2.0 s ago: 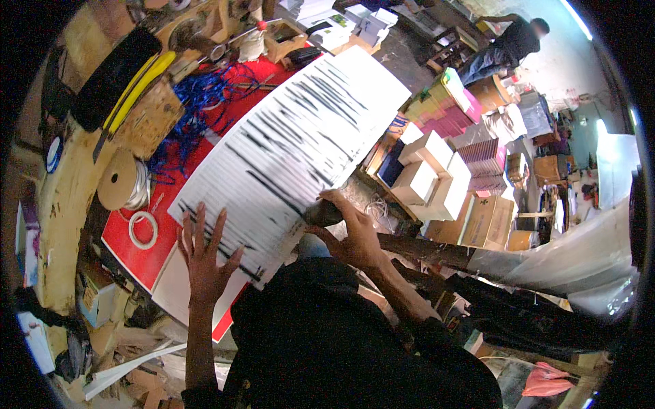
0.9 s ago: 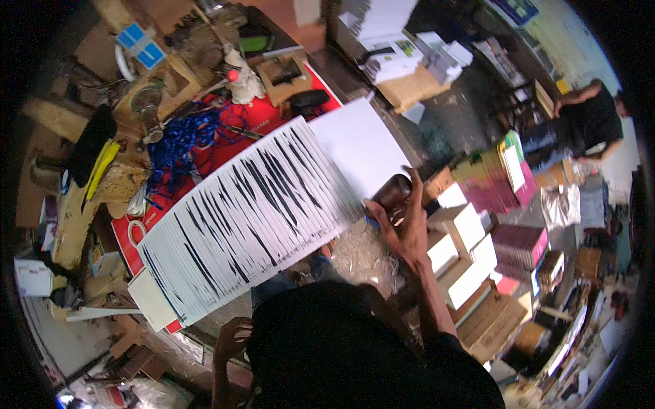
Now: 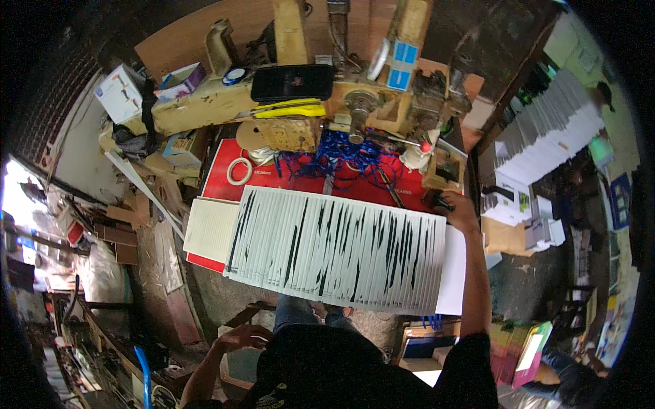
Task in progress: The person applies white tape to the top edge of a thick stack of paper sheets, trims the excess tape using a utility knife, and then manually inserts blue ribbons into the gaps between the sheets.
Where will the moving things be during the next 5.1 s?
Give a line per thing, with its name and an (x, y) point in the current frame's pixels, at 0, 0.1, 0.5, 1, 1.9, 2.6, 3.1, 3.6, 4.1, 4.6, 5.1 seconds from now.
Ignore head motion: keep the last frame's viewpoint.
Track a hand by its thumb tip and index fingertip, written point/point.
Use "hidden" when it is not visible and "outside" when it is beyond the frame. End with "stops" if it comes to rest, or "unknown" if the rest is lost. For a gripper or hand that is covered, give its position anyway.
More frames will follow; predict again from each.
yellow utility knife: (292, 111) (292, 111) (292, 111) (292, 111) (292, 111) (292, 111) (292, 111) (292, 111) (298, 119) (398, 183) (452, 233)
left hand: (253, 339)/(268, 332) (255, 353)/(263, 339) (258, 322)/(259, 317) (250, 312)/(247, 307) (248, 305)/(245, 298) (242, 290)/(236, 279) (280, 109)/(226, 74) (308, 118)/(258, 69) (284, 129)/(285, 108) (312, 106)/(281, 78) (310, 112)/(278, 77)
right hand: (440, 204)/(440, 195) (462, 203)/(465, 193) (453, 337)/(456, 336) (375, 332)/(375, 332) (397, 353)/(392, 354) (439, 327)/(431, 321) (471, 311)/(482, 305) (467, 326)/(469, 314) (403, 224)/(413, 203) (404, 204)/(412, 183) (437, 243)/(443, 244)

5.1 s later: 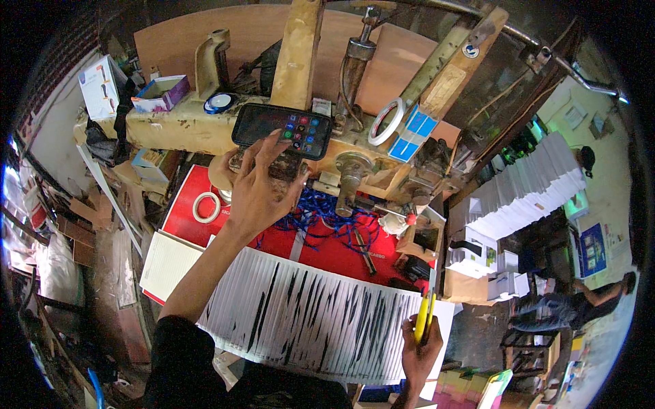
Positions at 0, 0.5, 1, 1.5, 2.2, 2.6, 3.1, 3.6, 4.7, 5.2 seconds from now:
yellow utility knife: (424, 312) (429, 316) (362, 264) (345, 265) stops
white tape backing strip: (302, 369) (302, 369) (302, 369) (302, 369) (302, 369) (316, 360) (323, 345) (319, 357) (119, 248) (174, 348)
left hand: (299, 174)/(272, 128) (294, 173)/(266, 126) (296, 279)/(301, 252) (301, 289)/(298, 259) (282, 263)/(279, 232) (289, 260)/(288, 235) (298, 253)/(291, 231) (293, 264)/(293, 238) (137, 303)/(136, 298) (109, 286)/(107, 285)
right hand: (408, 322)/(414, 323) (417, 323)/(425, 320) (362, 269)/(369, 261) (353, 249)/(360, 242) (404, 383)/(403, 377) (389, 384)/(395, 374) (397, 373)/(398, 365) (396, 378)/(400, 374) (330, 408)/(337, 397) (341, 233)/(351, 225)

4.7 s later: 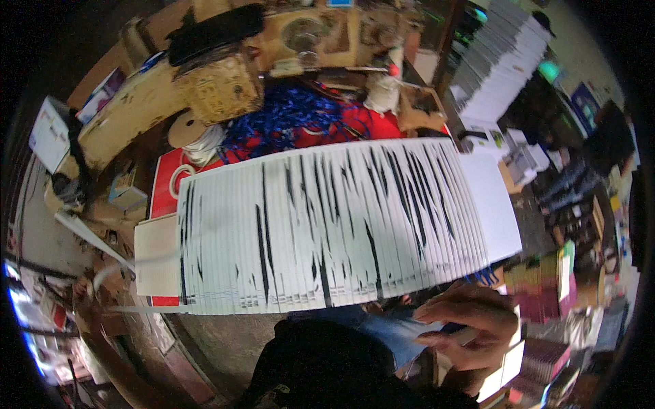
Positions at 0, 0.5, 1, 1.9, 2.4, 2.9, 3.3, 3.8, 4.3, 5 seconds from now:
white tape backing strip: (111, 274) (224, 368) hidden hidden hidden hidden hidden hidden hidden hidden
small bunch of blue ribbons: hidden (319, 126) (319, 118) (378, 192) (386, 186) (389, 178) (394, 164) (410, 177) stops
blue ribbon: hidden hidden hidden hidden (414, 250) (531, 331) (540, 373) (488, 286) (469, 267) (470, 270)
left hand: (130, 310)/(129, 308) (125, 328)/(123, 329) (96, 194)/(82, 180) (266, 262)/(276, 196) (394, 262)/(418, 239) (383, 205)/(386, 197) (387, 199)/(385, 186) (413, 249)/(463, 182) (435, 282)/(450, 261) (452, 300)/(456, 266)
right hand: (422, 337)/(425, 311) (330, 137)/(337, 127) (326, 115)/(333, 107) (482, 235)/(480, 222) (435, 272)/(431, 258) (572, 371)/(578, 359) (562, 389)/(561, 385) (489, 297)/(486, 295) (474, 278)/(470, 277) (467, 285)/(467, 281)

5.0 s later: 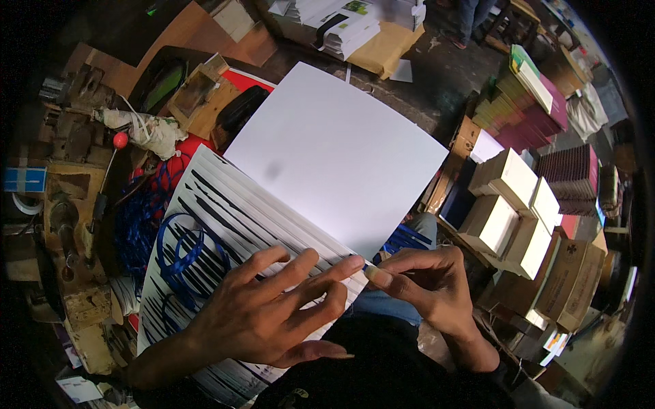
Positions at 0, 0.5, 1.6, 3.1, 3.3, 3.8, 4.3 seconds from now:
blue ribbon: (366, 266) (357, 263) hidden (289, 194) (281, 197) (265, 199) (362, 269)
left hand: (342, 350)/(331, 290) (377, 316)/(409, 301) (379, 263)/(358, 233) (205, 131)/(203, 106) (199, 133)/(195, 110) (193, 145)/(173, 124) (112, 252)/(111, 225)
right hand: (380, 282)/(376, 277) (421, 252)/(409, 227) (356, 267)/(346, 247) (400, 272)/(379, 258) (384, 276)/(365, 260) (373, 264)/(362, 252) (416, 301)/(400, 298)

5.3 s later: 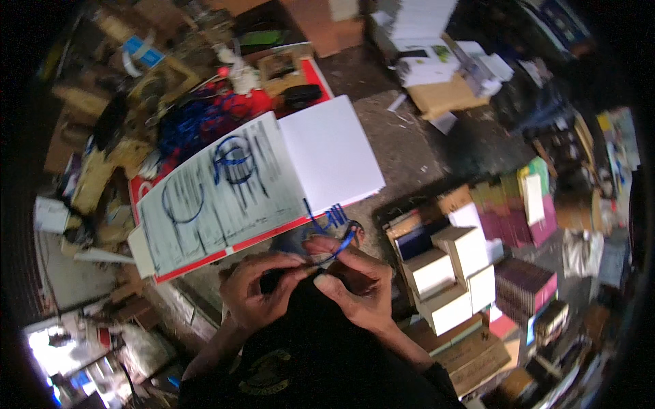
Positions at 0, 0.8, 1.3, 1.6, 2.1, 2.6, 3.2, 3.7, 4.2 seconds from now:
blue ribbon: (340, 245) (298, 232) (311, 209) stops
blue ribbon: hidden hidden hidden hidden (253, 182) (255, 192) (356, 277) (299, 228) (306, 213)
left hand: (298, 271)/(291, 259) (280, 233)/(288, 219) (297, 186)/(303, 181) (305, 201)/(305, 183) (243, 193)/(241, 185) (249, 214)/(242, 203) (246, 183)/(249, 178) (296, 219)/(302, 212) (293, 190)/(300, 183)
right hand: (318, 278)/(321, 249) (320, 237)/(320, 237) (317, 222)/(317, 221) (317, 223)/(316, 220) (312, 234)/(315, 230) (270, 209)/(268, 216) (432, 335)/(441, 316) (307, 235)/(307, 231) (310, 224)/(312, 226)

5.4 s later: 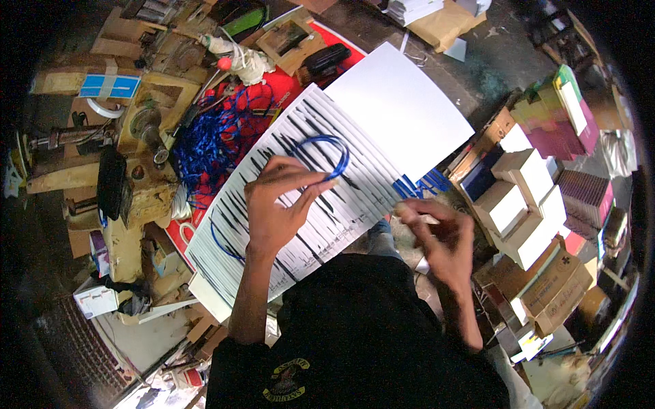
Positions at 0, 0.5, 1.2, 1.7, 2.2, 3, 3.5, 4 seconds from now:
small bunch of blue ribbons: (319, 158) (269, 170) (268, 189) stops
blue ribbon: (342, 162) (350, 185) (411, 259) (390, 246) (393, 198) (395, 196) (394, 195) (398, 211)
left hand: (321, 183)/(324, 173) (260, 179)/(262, 171) (377, 273)/(384, 258) (386, 230)/(389, 224) (375, 182)/(374, 164) (389, 193)/(373, 160) (382, 208)/(389, 178) (400, 242)/(416, 232)
right hand: (404, 211)/(401, 207) (457, 170)/(441, 169) (419, 283)/(415, 271) (392, 281)/(391, 258) (404, 213)/(401, 212) (405, 206)/(403, 206) (410, 213)/(408, 210) (426, 213)/(410, 194)

